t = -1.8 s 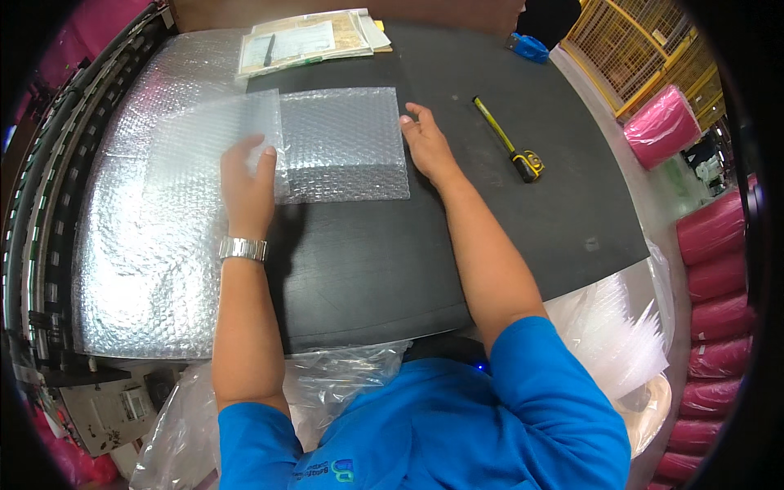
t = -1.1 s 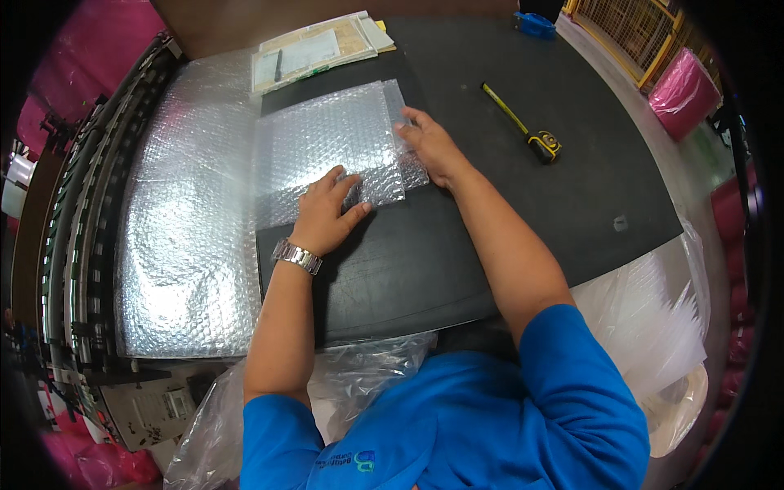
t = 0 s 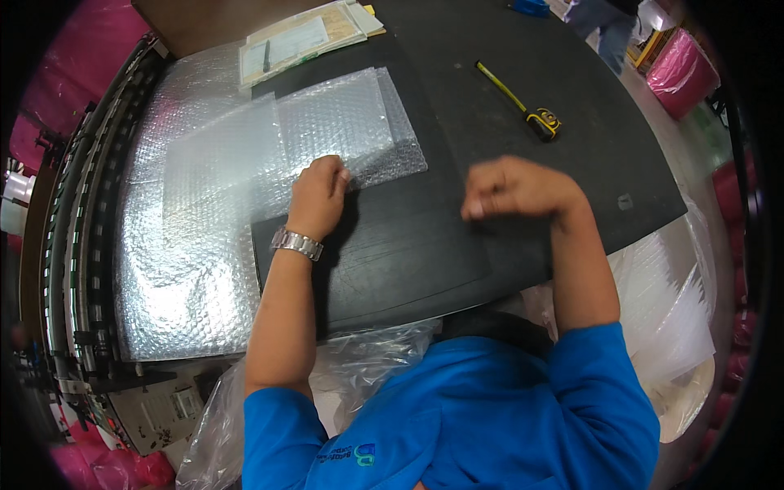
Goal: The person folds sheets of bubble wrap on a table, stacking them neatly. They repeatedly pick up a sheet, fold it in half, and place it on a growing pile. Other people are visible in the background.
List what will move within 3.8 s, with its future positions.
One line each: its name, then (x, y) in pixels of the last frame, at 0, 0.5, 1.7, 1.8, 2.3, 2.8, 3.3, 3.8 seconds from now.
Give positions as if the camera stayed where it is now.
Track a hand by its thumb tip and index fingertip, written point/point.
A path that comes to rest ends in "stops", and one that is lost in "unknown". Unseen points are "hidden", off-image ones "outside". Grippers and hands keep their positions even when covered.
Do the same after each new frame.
clear bubble wrap pouch: (333, 122) (374, 116) (374, 132) (372, 130) (368, 126) (363, 138) (367, 119) (315, 134)
left hand: (348, 175)/(342, 170) (335, 173)/(336, 181) (377, 190)/(361, 137) (378, 192)/(358, 131) (379, 189)/(365, 145) (370, 180)/(367, 142) (340, 164)/(335, 135) (115, 98)/(99, 61)
right hand: (473, 215)/(466, 213) (431, 142)/(420, 118) (394, 169)/(394, 147) (394, 170)/(392, 148) (391, 178)/(385, 143) (389, 181)/(401, 112) (438, 147)/(422, 97) (419, 133)/(414, 116)

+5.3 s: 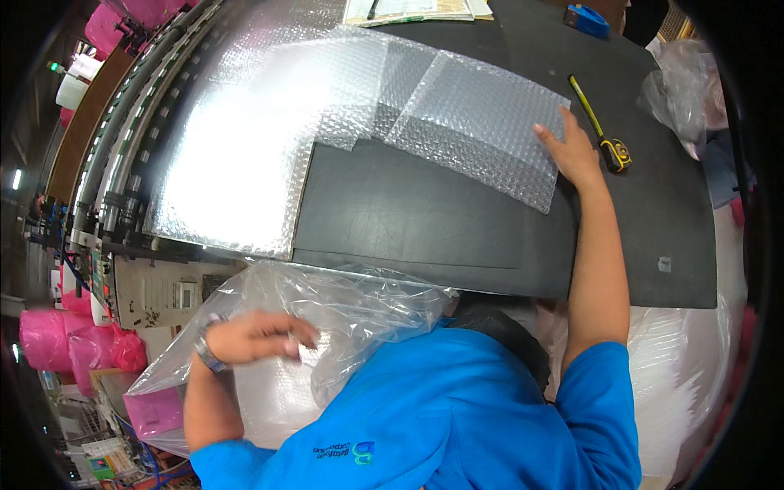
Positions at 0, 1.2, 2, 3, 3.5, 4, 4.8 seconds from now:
stack of bubble wrap pouches: (478, 125) (462, 102) (471, 76) (469, 75) (514, 85) (502, 69) (486, 74)
left hand: (299, 340)/(311, 323) (402, 126)/(363, 93) (400, 125)/(382, 83) (418, 129)/(359, 64) (437, 122)/(422, 77) (430, 117)/(402, 72) (431, 113)/(386, 68)
right hand: (537, 128)/(563, 110) (554, 118)/(567, 108) (557, 122)/(569, 83) (550, 82)/outside (638, 90)/(597, 66) (630, 110)/(581, 58) (559, 102)/(566, 82)

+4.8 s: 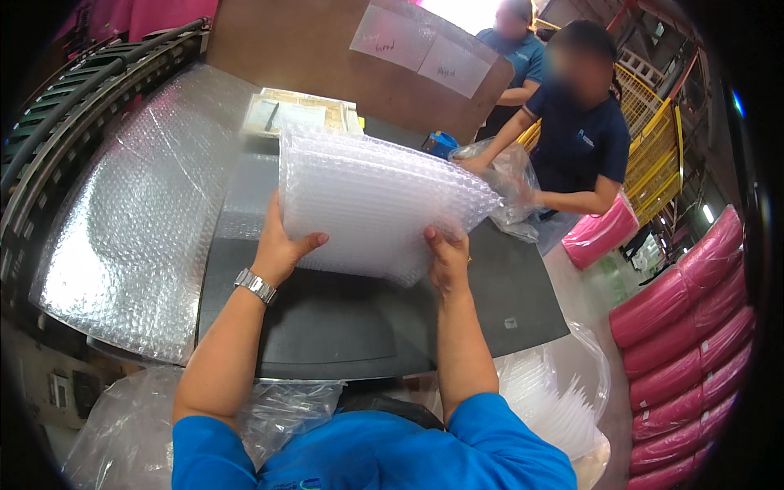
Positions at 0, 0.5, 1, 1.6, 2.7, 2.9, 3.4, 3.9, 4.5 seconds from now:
stack of bubble wrap pouches: (374, 208) (381, 212) (381, 217) (470, 186) (433, 241) (461, 285) (495, 397) (489, 421) hidden
left hand: (328, 237)/(292, 190) (330, 240)/(307, 210) (324, 232)/(309, 203) (298, 211)/(301, 199) (284, 250)/(272, 223) (286, 247)/(277, 221) (286, 250)/(277, 225) (291, 256)/(279, 229) (243, 217)/(226, 194)
right hand: (426, 230)/(432, 214) (429, 230)/(435, 213) (428, 238)/(434, 220) (481, 236)/(470, 228) (488, 272)/(479, 262) (514, 302)/(509, 290) (540, 397)/(543, 387) (527, 454)/(533, 456) (389, 210)/(399, 197)

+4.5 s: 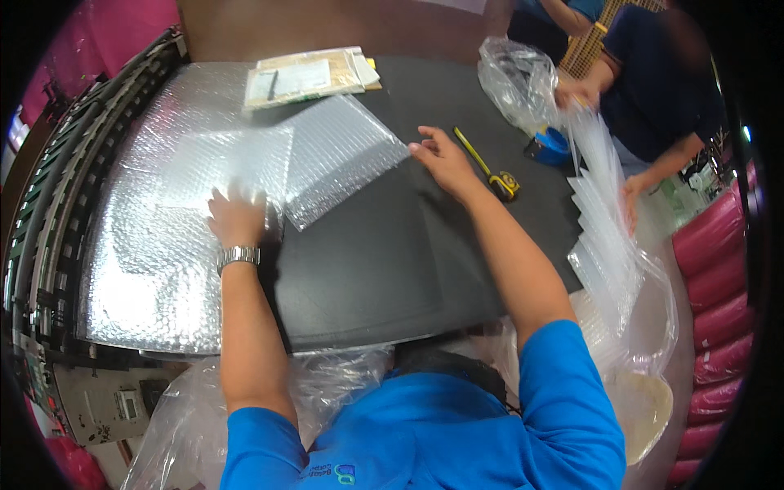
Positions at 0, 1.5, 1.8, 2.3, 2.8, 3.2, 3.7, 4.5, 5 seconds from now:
stack of bubble wrap pouches: (333, 159) (372, 229) (349, 140) (379, 136) (366, 144) (369, 143) (371, 144) (365, 137) (300, 105)
left hand: (262, 194)/(240, 177) (330, 194)/(329, 179) (300, 186)/(276, 146) (325, 190)/(290, 155) (316, 189)/(304, 168) (317, 194)/(300, 169) (321, 195)/(304, 168) (320, 188)/(302, 170) (279, 174)/(257, 169)
right hand: (413, 147)/(423, 131) (416, 174)/(421, 125) (441, 146)/(452, 119) (440, 176)/(439, 144) (416, 183)/(421, 163) (420, 181)/(422, 163) (464, 70)/(459, 68) (501, 22)/(491, 45) (498, 95)/(496, 102)

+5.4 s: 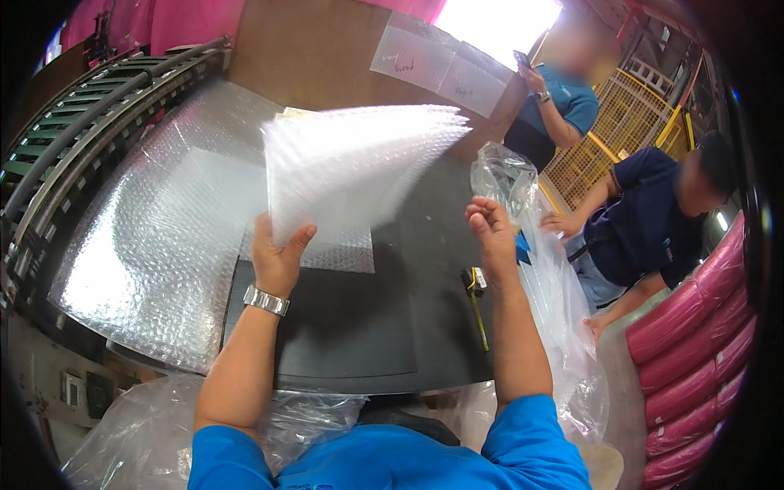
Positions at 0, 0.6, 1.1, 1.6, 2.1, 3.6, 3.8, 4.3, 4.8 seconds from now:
stack of bubble wrap pouches: (345, 165) (379, 256) (461, 285) (511, 450) hidden hidden hidden hidden hidden
stack of bubble wrap pouches: (312, 233) (312, 233) (312, 233) (312, 233) (312, 233) (335, 234) (332, 234) (338, 231) (331, 237)
left hand: (312, 227)/(288, 206) (311, 232)/(332, 237) (331, 254)/(332, 237) (333, 254)/(335, 242) (328, 256)/(328, 243) (311, 273)/(302, 242) (268, 230)/(249, 209) (269, 228)/(252, 210) (271, 226)/(259, 210)
right hand: (474, 215)/(475, 202) (450, 240)/(428, 242) (519, 327)/(523, 303) (541, 477)/(543, 477) (579, 338)/(585, 327) (381, 236)/(373, 233) (379, 245)/(373, 232) (385, 233)/(381, 231) (383, 237)/(388, 228)

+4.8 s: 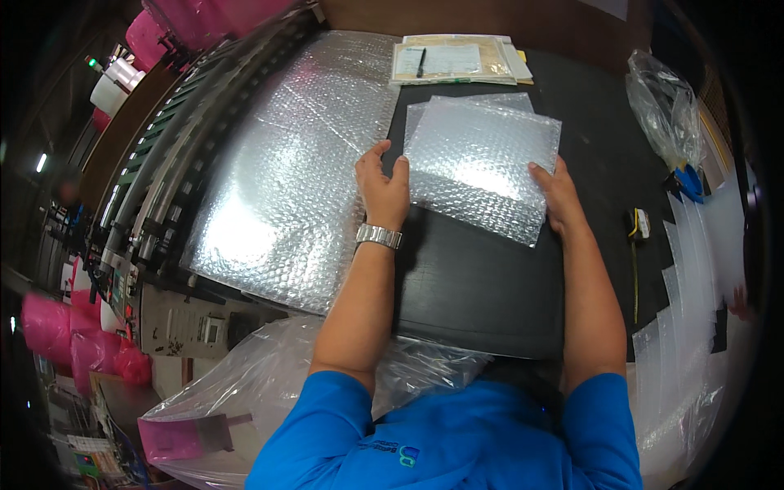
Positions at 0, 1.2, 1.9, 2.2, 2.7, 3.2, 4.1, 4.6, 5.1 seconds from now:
stack of bubble wrap pouches: (478, 165) (476, 171) (474, 172) (477, 190) (489, 142) (510, 142) (590, 91) (514, 143) (513, 166)
clear bubble wrap pouch: hidden hidden hidden hidden hidden hidden (476, 113) (449, 175) (383, 143)
left hand: (401, 161)/(386, 146) (390, 177)/(367, 157) (387, 154)/(358, 151) (412, 170)/(402, 158) (422, 168)/(392, 131) (442, 173)/(433, 147) (447, 167)/(446, 166) (457, 223)/(461, 231) (416, 167)/(399, 153)
right hand: (532, 164)/(540, 153) (533, 169)/(536, 154) (536, 176)/(536, 165) (536, 177)/(534, 166) (556, 182)/(559, 142) (565, 175)/(566, 138) (623, 157)/(600, 141) (568, 166)/(560, 160) (569, 182)/(561, 172)

